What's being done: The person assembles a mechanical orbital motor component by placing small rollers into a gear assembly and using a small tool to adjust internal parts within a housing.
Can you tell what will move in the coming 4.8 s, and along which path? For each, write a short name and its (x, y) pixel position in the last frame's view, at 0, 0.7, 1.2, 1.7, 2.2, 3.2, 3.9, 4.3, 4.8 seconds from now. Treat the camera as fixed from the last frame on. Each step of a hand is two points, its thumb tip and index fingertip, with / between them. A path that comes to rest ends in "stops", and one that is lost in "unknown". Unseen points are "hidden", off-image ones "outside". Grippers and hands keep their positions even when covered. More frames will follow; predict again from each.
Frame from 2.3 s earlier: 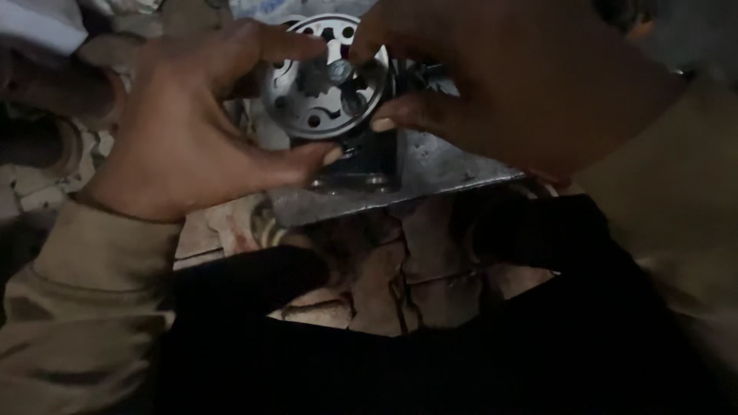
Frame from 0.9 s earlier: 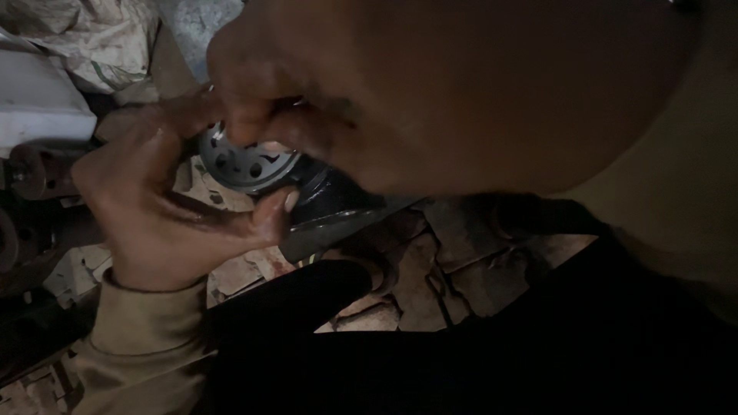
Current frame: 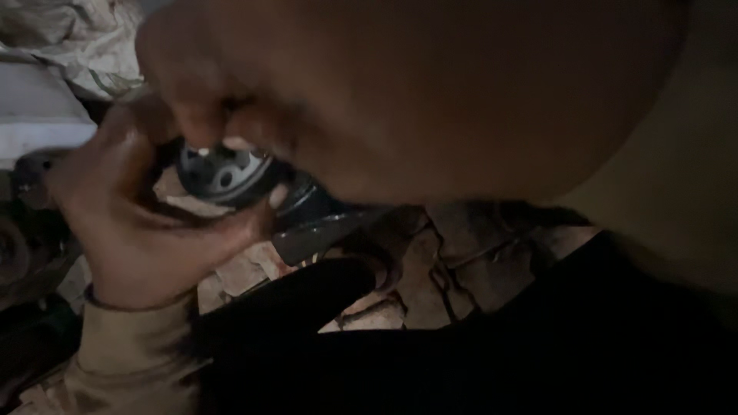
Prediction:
orbital motor housing with star gear set: (225, 165) (233, 173) (231, 173) (238, 180) (231, 180) (336, 155) (372, 145) (323, 117) (327, 102)
left hand: (278, 188)/(223, 119) (296, 204)/(215, 108) (316, 219)/(179, 79) (326, 210)/(211, 77) (313, 206)/(209, 102) (384, 215)/(278, 103) (386, 204)/(329, 90) (305, 194)/(309, 78) (318, 187)/(314, 68)
right hand: (235, 76)/(213, 47) (237, 155)/(258, 141) (226, 153)/(247, 144) (290, 171)/(281, 155) (256, 189)/(259, 162) (382, 196)/(382, 138) (531, 162)/(484, 143) (627, 93)/(621, 71) (627, 41)/(590, 24)

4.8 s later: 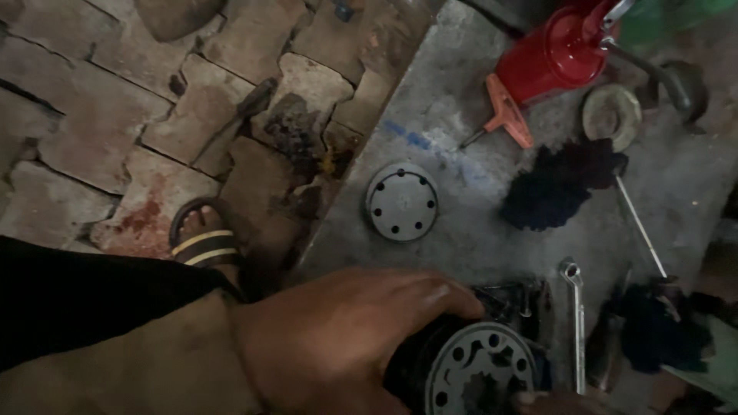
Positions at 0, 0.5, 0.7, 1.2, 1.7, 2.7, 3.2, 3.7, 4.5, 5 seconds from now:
orbital motor housing with star gear set: (479, 380) (460, 397) (446, 402) (454, 392) (439, 395) (436, 395) (437, 396) (428, 393) (409, 373) (404, 376)
left hand: outside/(467, 306) outside/(464, 315) outside/(468, 312) outside/(469, 319) outside/(465, 325) (428, 409)/(460, 323) outside/(461, 321) (408, 410)/(453, 323) (386, 363)/(418, 326) (387, 374)/(412, 329)
right hand: (504, 387)/(499, 352) (494, 393)/(491, 351) (478, 388)/(477, 345) outside/(484, 372) outside/(478, 392) outside/(481, 400) outside/(478, 403) outside/(465, 412) outside/(414, 414) outside

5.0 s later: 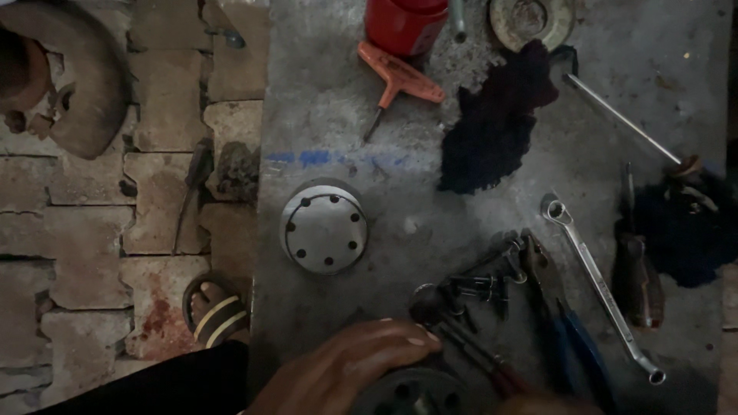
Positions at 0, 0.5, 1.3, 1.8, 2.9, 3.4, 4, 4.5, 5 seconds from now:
orbital motor housing with star gear set: (413, 397) (413, 398) outside (443, 414) (464, 399) (473, 394) (465, 400) (446, 387) (445, 382)
dark steel bolt: hidden hidden hidden hidden (535, 404) hidden hidden outside outside
thin black rubber O-ring: (325, 232) (325, 232) (325, 232) (325, 232) (325, 232) (325, 232) (383, 181) (462, 360) (455, 365)
left hand: (388, 407)/(412, 338) (357, 383)/(401, 338) outside/(425, 331) outside/(445, 321) outside/(464, 309) outside/(473, 290) outside/(469, 317) outside/(440, 309) outside/(438, 295)
right hand: (497, 391)/(496, 385) (494, 393)/(494, 388) (541, 411)/(536, 402) (560, 393)/(561, 379) outside/(596, 383) (437, 215)/(455, 172) (439, 181)/(441, 169) outside/(530, 403) outside/(525, 413)

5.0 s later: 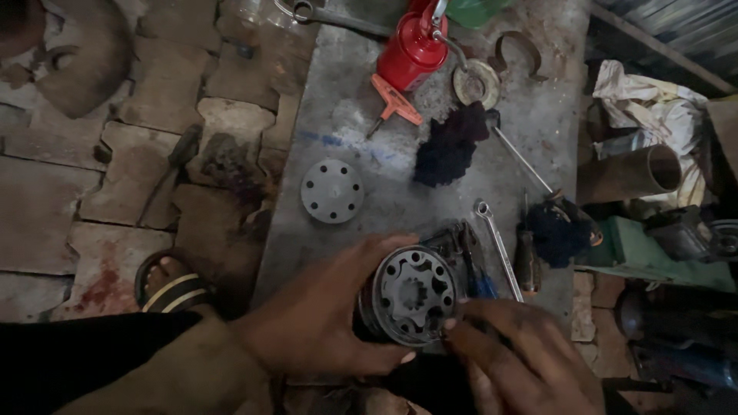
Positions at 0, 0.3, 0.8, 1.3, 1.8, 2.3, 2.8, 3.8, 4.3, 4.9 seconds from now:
orbital motor housing with star gear set: (412, 295) (409, 299) (404, 306) (399, 305) (401, 304) (401, 313) (473, 311) (453, 329) (409, 318) (388, 321)
thin black rubber O-ring: (415, 294) (411, 296) (404, 311) (401, 305) stops
left hand: (402, 360)/(412, 239) (398, 360)/(404, 241) (395, 369)/(409, 243) (391, 360)/(396, 251) (378, 324)/(394, 249) (368, 302)/(389, 248) (375, 280)/(412, 249) (404, 370)/(410, 245) (393, 373)/(409, 244) (397, 378)/(400, 253)
right hand: (471, 355)/(458, 328) (420, 359)/(458, 280) (414, 344)/(438, 296) (422, 352)/(440, 296) (414, 360)/(454, 305) (386, 374)/(447, 286) (508, 279)/(504, 265) (506, 282)/(490, 277) (411, 370)/(446, 277) (399, 368)/(427, 279)

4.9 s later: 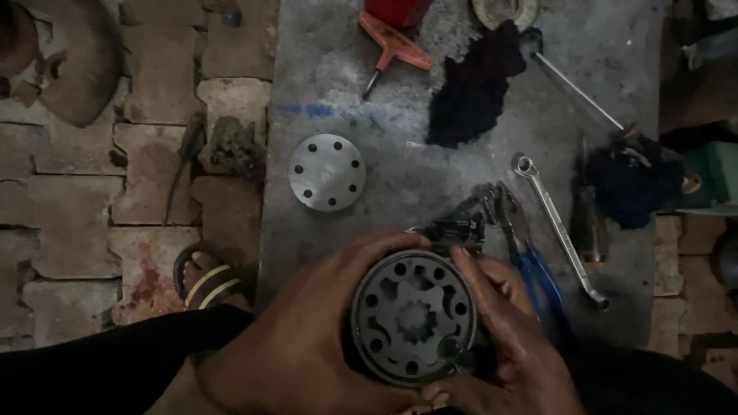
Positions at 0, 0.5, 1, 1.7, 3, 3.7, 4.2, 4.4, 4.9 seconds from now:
orbital motor housing with star gear set: (413, 317) (417, 319) (406, 327) (396, 330) (410, 329) (418, 328) stops
dark steel bolt: (457, 356) (457, 356) (457, 356) (470, 346) hidden (470, 342) (477, 343) (478, 346) (480, 351)
left hand: (419, 399)/(418, 238) (426, 395)/(416, 236) (406, 383)/(407, 238) (381, 331)/(400, 271) (407, 337)/(414, 248) (416, 361)/(418, 250) (419, 377)/(421, 248) (424, 374)/(422, 249) (419, 394)/(423, 252)
right hand: (433, 364)/(461, 258) (446, 363)/(464, 263) (468, 357)/(469, 280) (481, 356)/(482, 322) (489, 363)/(485, 331) (483, 369)/(474, 341) (493, 371)/(483, 346) (502, 368)/(494, 343) (504, 370)/(494, 346)

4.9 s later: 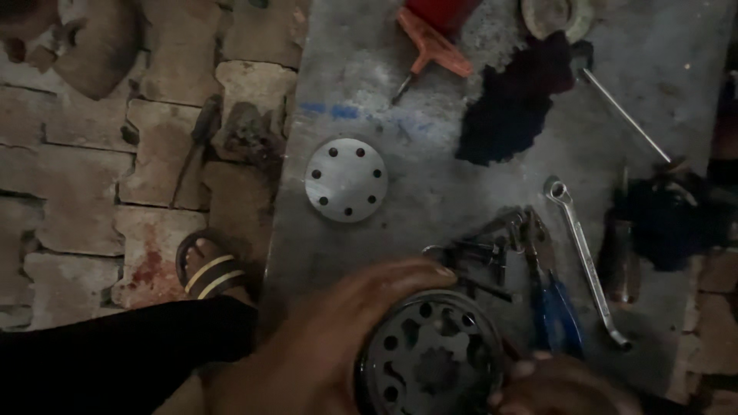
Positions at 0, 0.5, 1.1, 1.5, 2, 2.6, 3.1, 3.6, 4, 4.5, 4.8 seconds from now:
orbital motor housing with star gear set: (432, 360) (439, 361) (434, 358) (436, 360) (434, 359) (432, 356) (435, 360) (437, 360) (431, 355) (427, 353) (424, 347)
dark steel bolt: (494, 399) (501, 392) (498, 389) (501, 391) (495, 387) (479, 384) (497, 390) (487, 395) (475, 404) (581, 346) (520, 288)
left hand: outside/(438, 275) outside/(440, 272) outside/(437, 267) outside/(437, 272) outside/(439, 273) (435, 406)/(451, 263) outside/(439, 274) outside/(443, 273) outside/(438, 266) outside/(435, 266) outside/(434, 267)
right hand: (506, 399)/(498, 373) (526, 390)/(518, 361) (514, 399)/(505, 382) (519, 391)/(512, 374) (501, 399)/(491, 380) (501, 403)/(491, 380) (518, 391)/(509, 368) (507, 399)/(499, 376) outside/(488, 393) (584, 333)/(598, 329) (514, 284)/(521, 258)

